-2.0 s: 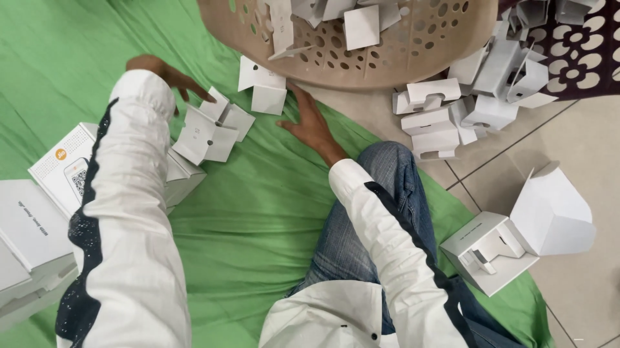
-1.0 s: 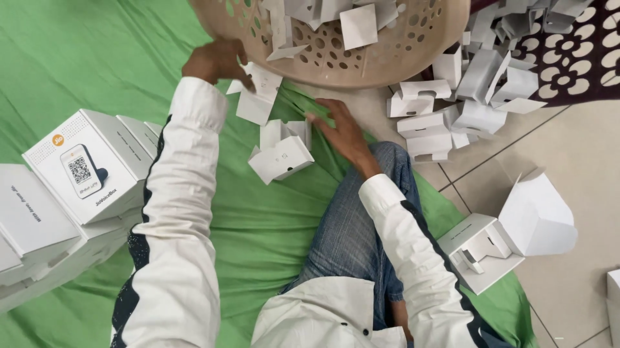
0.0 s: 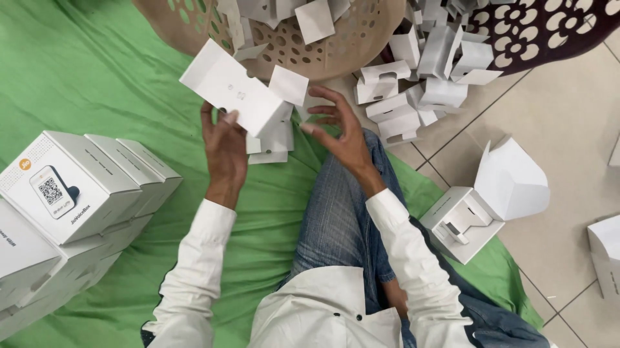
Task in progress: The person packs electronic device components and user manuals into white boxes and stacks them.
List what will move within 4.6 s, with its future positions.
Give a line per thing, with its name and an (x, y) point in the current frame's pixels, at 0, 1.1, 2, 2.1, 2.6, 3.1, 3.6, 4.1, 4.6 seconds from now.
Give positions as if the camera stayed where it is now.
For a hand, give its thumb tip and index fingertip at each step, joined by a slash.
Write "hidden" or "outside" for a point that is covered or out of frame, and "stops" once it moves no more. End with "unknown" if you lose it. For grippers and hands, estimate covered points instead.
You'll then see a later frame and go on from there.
white JioVoiceBox box: (463, 223) (463, 223) (463, 223) (463, 223) (463, 223) (463, 223) (463, 223) (470, 243) (468, 243)
white folded cardboard insert with icons: (237, 91) (562, 256) (541, 247) (540, 249) (538, 250) (540, 248) (537, 252) (540, 254) (535, 254)
left hand: (236, 119)/(220, 94) (508, 236)/(531, 208) (484, 226)/(510, 206) (485, 230)/(512, 209) (483, 236)/(511, 213) (486, 232)/(509, 208) (475, 235)/(502, 213) stops
right hand: (305, 131)/(318, 87) (539, 279)/(567, 248) (513, 266)/(548, 241) (511, 268)/(544, 241) (507, 271)/(535, 240) (519, 268)/(549, 242) (513, 271)/(544, 245) (512, 268)/(548, 245) (502, 268)/(532, 242)

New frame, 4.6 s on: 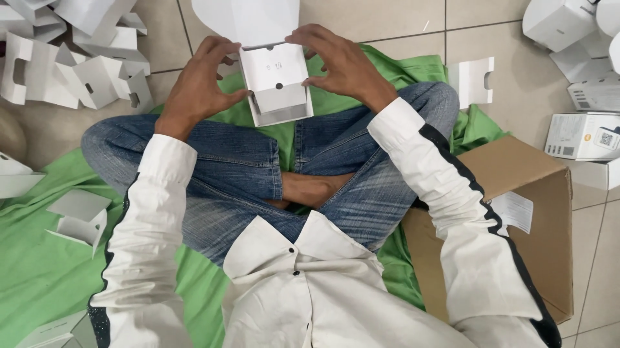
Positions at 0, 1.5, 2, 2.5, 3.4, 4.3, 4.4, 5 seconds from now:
white JioVoiceBox box: (278, 90) (289, 75) (291, 78) (290, 77) (277, 66) (288, 71) (290, 65) (275, 68)
white folded cardboard insert with icons: (275, 71) (288, 77) hidden hidden hidden hidden hidden hidden
left hand: (248, 96)/(239, 47) (261, 56)/(246, 16) (280, 92)/(258, 35) (283, 96)/(259, 34) (275, 101)/(239, 62) (294, 116)/(248, 32) (291, 113)/(265, 26) (276, 129)/(224, 81)
right hand: (304, 89)/(288, 41) (314, 65)/(319, 6) (305, 92)/(307, 36) (303, 93)/(305, 33) (299, 94)/(310, 57) (303, 122)/(310, 35) (303, 110)/(305, 28) (309, 85)/(311, 41)

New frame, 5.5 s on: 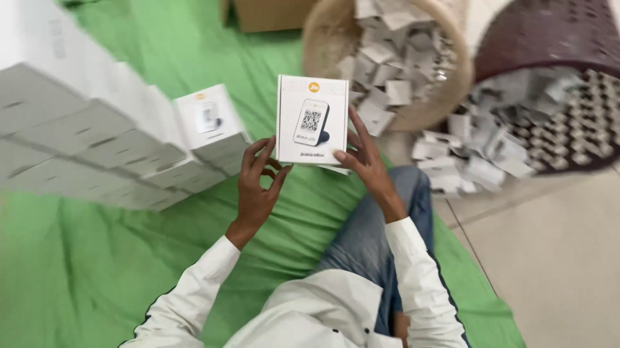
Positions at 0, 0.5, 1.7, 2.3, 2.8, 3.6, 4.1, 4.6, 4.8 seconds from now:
white JioVoiceBox box: (312, 121) (170, 130) hidden hidden hidden hidden hidden hidden hidden
white JioVoiceBox box: outside outside outside outside outside (422, 239) (414, 222) (403, 223) (402, 219)
left hand: (292, 174)/(279, 141) (202, 193)/(150, 170) outside outside outside (415, 218)/(406, 219) (462, 154)/(471, 167) (405, 221)/(416, 200) (413, 220)/(425, 196)
right hand: (338, 154)/(353, 112) (204, 143)/(210, 117) outside outside outside (476, 265)/(479, 259) (451, 254)/(450, 247) (428, 249)/(446, 242) (436, 254)/(452, 250)

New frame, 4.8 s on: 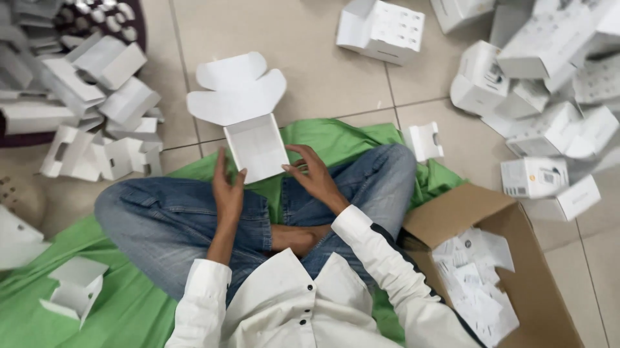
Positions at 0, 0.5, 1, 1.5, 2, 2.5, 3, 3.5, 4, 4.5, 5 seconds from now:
white JioVoiceBox box: (257, 148) (246, 133) stops
white paper manuals with QR code: hidden hidden (457, 285) (504, 263) (492, 254) (512, 262) (497, 256) (491, 265) (504, 253) (380, 193) (259, 160)
left hand: (246, 170)/(224, 145) (441, 207)/(462, 187) (455, 283)/(463, 275) (488, 260)/(500, 267) (480, 254)/(487, 261) (508, 258)/(517, 255) (499, 263)/(503, 249) (512, 263)/(508, 257) (515, 243)/(515, 240) (377, 171)/(383, 171) (242, 170)/(230, 149)
right hand: (287, 167)/(290, 144) (493, 246)/(497, 235) (505, 285)/(512, 275) (491, 266)/(508, 251) (512, 269)/(517, 265) (518, 283)/(516, 279) (496, 291)/(506, 282) (487, 292)/(498, 282) (543, 283)/(535, 275) (401, 200)/(409, 184) (266, 160)/(269, 129)

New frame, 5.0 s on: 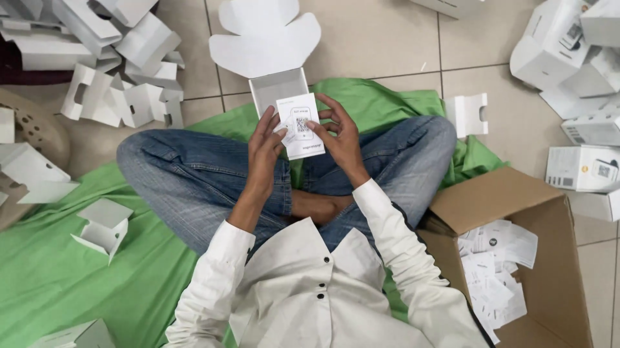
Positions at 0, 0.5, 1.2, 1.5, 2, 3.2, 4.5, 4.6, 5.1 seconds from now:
white folded cardboard insert with icons: (103, 228) (103, 228) (103, 228) (103, 228) (103, 228) (79, 221) (156, 99) (184, 89) (253, 65)
white slotted cardboard insert: (152, 105) (152, 105) (146, 80) (223, 74) (262, 99) (262, 94) (262, 94) (262, 94) hidden
white paper manuals with QR code: (301, 126) (252, 118) stops
left hand: (283, 132)/(274, 109) (220, 122)/(192, 92) (121, 106)/(86, 82) (170, 68)/(156, 40) (235, 93)/(230, 80) (63, 236)/(20, 242) (77, 119)/(93, 95) (114, 105)/(124, 77) (221, 87)/(198, 34)
right hand: (308, 126)/(317, 94) (256, 110)/(255, 90) (119, 76)/(113, 62) (214, 52)/(222, 29) (270, 90)/(266, 72) (79, 226)/(6, 217) (189, 141)/(157, 53) (210, 125)/(185, 42) (282, 79)/(269, 18)

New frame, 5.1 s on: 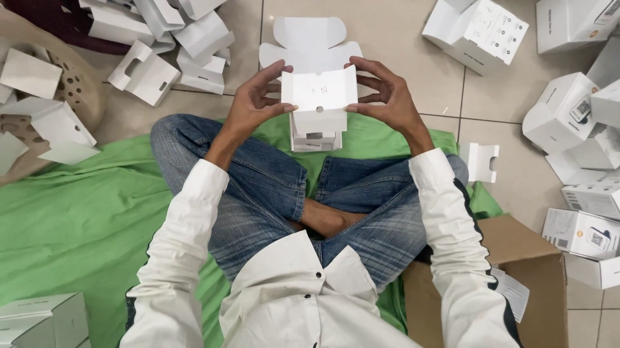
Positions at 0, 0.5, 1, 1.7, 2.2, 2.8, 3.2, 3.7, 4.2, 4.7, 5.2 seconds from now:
white JioVoiceBox box: (317, 128) (317, 128) (317, 128) (317, 128) (317, 128) (313, 121) (319, 104) (327, 110) (325, 107) (328, 112) (323, 106)
white folded cardboard insert with icons: (319, 96) (317, 105) (312, 112) (308, 116) (307, 116) (313, 116) (316, 106) hidden hidden hidden hidden
left hand: (292, 110)/(282, 61) (297, 118)/(293, 78) (294, 130)/(290, 84) (292, 141)/(295, 81) (294, 135)/(295, 79) (266, 53)/(273, 54) (301, 107)/(289, 60) (308, 129)/(302, 77) (309, 126)/(301, 76) (293, 129)/(303, 85) (311, 117)/(290, 85)
right hand: (348, 112)/(351, 59) (342, 122)/(342, 76) (332, 133)/(327, 93) (320, 138)/(310, 85) (317, 136)/(308, 87) (364, 60)/(351, 63) (348, 105)/(359, 58) (342, 124)/(347, 79) (340, 124)/(348, 76) (346, 124)/(348, 83) (339, 113)/(351, 73)

